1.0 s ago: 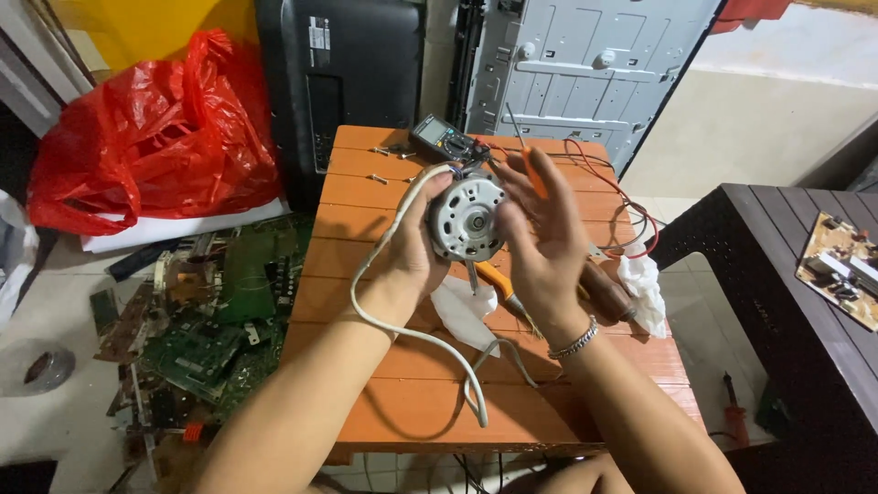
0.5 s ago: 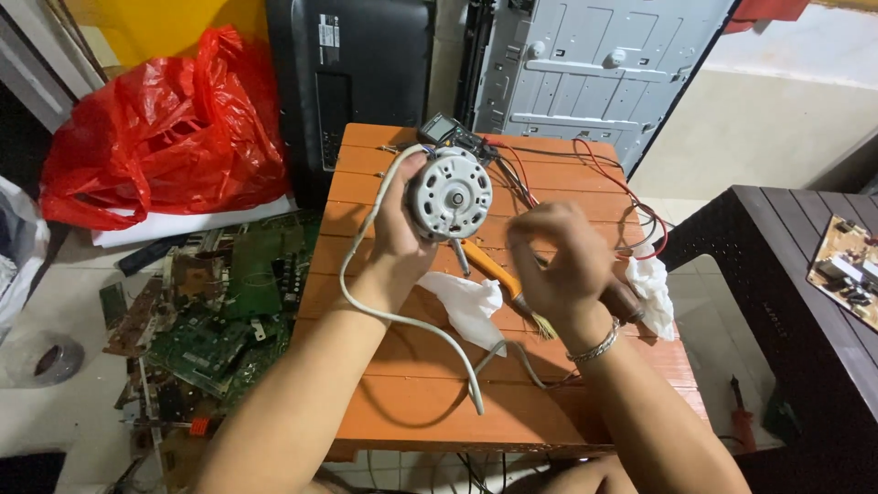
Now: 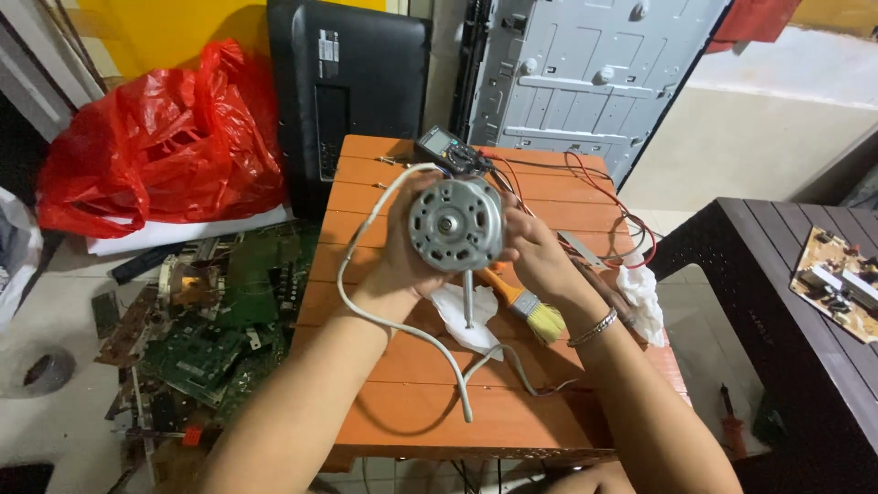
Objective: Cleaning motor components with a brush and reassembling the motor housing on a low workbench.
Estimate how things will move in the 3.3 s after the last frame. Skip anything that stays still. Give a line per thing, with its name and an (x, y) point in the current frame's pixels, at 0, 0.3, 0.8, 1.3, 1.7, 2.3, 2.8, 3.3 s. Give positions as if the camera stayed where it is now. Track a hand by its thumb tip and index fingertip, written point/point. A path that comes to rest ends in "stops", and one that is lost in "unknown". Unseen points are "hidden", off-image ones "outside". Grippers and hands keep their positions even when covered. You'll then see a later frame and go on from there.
grey electric fan motor with cord: (457, 224) (461, 244) (464, 242) (465, 210) (465, 213) (489, 194) (558, 194) (509, 202)
left hand: (443, 178)/(461, 180) (461, 178)/(469, 201) (443, 181)/(428, 213) (440, 173)/(436, 160) (445, 181)/(442, 164) (468, 198)/(460, 142) (501, 216)/(484, 216) (528, 217)/(491, 177)
right hand: (508, 235)/(491, 231) (501, 223)/(517, 238) (508, 223)/(523, 232) (494, 222)/(494, 175) (479, 225)/(480, 185) (462, 237)/(507, 179) (621, 180)/(545, 190) (550, 192)/(530, 169)

